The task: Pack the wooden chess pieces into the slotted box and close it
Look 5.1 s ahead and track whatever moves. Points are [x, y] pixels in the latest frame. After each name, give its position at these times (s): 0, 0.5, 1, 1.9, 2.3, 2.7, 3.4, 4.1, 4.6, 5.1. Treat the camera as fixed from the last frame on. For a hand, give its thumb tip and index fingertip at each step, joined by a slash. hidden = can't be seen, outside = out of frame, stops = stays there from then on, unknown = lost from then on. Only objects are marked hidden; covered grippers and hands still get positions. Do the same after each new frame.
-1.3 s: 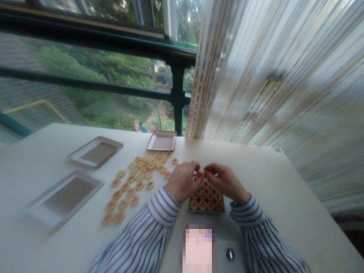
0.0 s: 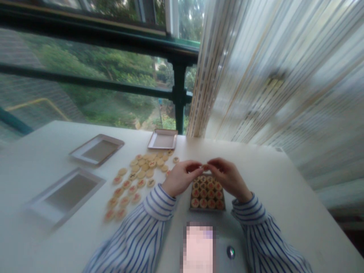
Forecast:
left hand: [204, 170]/[204, 167] [203, 170]/[203, 168] [202, 170]/[204, 169] [204, 172]/[204, 167] [203, 171]/[203, 166] [201, 169]/[203, 167] [200, 168]/[202, 167] [201, 168]/[201, 166] [201, 168]/[200, 168] [198, 168]/[198, 164]
right hand: [209, 167]/[207, 166] [207, 169]/[205, 167] [208, 170]/[205, 167] [207, 169]/[205, 166] [206, 170]/[204, 166] [206, 172]/[203, 166] [204, 175]/[202, 168] [203, 176]/[201, 171] [203, 177]/[201, 173] [205, 178]/[204, 175]

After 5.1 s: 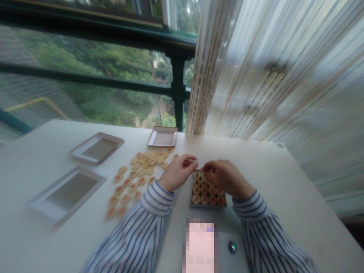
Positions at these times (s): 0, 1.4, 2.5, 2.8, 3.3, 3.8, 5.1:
round wooden chess piece: [202, 170] hidden hidden hidden hidden hidden [205, 190]
right hand: [205, 175]/[205, 171] [205, 182]/[207, 181] [207, 183]/[206, 182] [207, 183]/[206, 182] [207, 183]/[207, 183] [207, 183]/[207, 183] [216, 167]/[215, 167]

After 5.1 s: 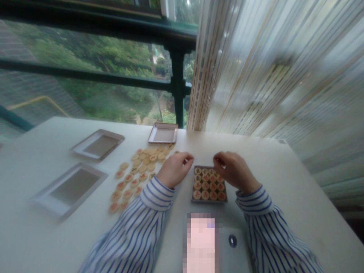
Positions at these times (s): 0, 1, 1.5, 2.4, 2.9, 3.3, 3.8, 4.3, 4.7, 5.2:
round wooden chess piece: hidden hidden [169, 169] [169, 169] [169, 168] [171, 168] [171, 168] [169, 165] [169, 163] [176, 163]
left hand: [192, 161]/[194, 161] [177, 166]/[177, 160] [145, 179]/[144, 172] [150, 179]/[153, 171] [169, 172]/[170, 167] [171, 170]/[170, 169] [172, 168]/[170, 169] [170, 166]/[171, 159] [171, 164]/[169, 155] [179, 167]/[177, 156]
right hand: [217, 163]/[216, 163] [216, 163]/[214, 162] [208, 168]/[206, 167] [191, 173]/[189, 170] [185, 173]/[184, 170] [184, 173]/[183, 169] [186, 173]/[184, 169] [187, 171]/[185, 166] [188, 169]/[186, 164] [197, 169]/[195, 163]

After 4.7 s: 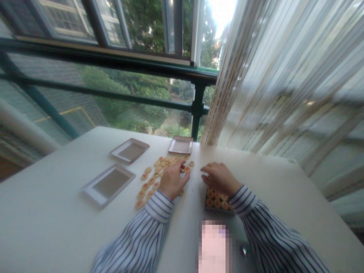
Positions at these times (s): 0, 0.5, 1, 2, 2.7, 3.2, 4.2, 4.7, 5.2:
round wooden chess piece: [187, 170] [194, 170] [202, 173] [212, 175] [212, 174] [211, 177] [212, 180] hidden hidden
left hand: [189, 171]/[187, 163] [196, 174]/[194, 164] [204, 176]/[202, 165] [212, 178]/[213, 168] [211, 175]/[213, 174] [211, 176]/[212, 178] [208, 175]/[209, 178] stops
right hand: [203, 177]/[201, 173] [211, 177]/[209, 172] [217, 178]/[215, 172] [215, 176]/[211, 175] [215, 177]/[212, 175] [213, 181]/[210, 178] [212, 184]/[211, 183] [212, 186]/[212, 185] [212, 186]/[213, 187]

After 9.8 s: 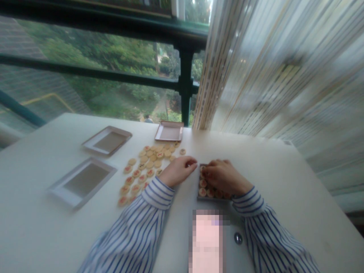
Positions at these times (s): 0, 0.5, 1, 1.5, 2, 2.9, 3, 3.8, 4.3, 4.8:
left hand: [197, 165]/[198, 165] [195, 161]/[197, 162] [191, 155]/[192, 154] [191, 159]/[192, 157] [178, 171]/[179, 172] [152, 181]/[154, 185] [148, 183]/[151, 185] [128, 185]/[132, 179] [118, 187]/[122, 182] [118, 188]/[122, 181]
right hand: [207, 178]/[206, 177] [212, 164]/[208, 163] [216, 159]/[211, 155] [214, 162]/[209, 158] [208, 167]/[202, 165] [194, 179]/[192, 179] [194, 180]/[190, 178] [189, 183]/[185, 178] [181, 185]/[177, 181] [176, 187]/[176, 186]

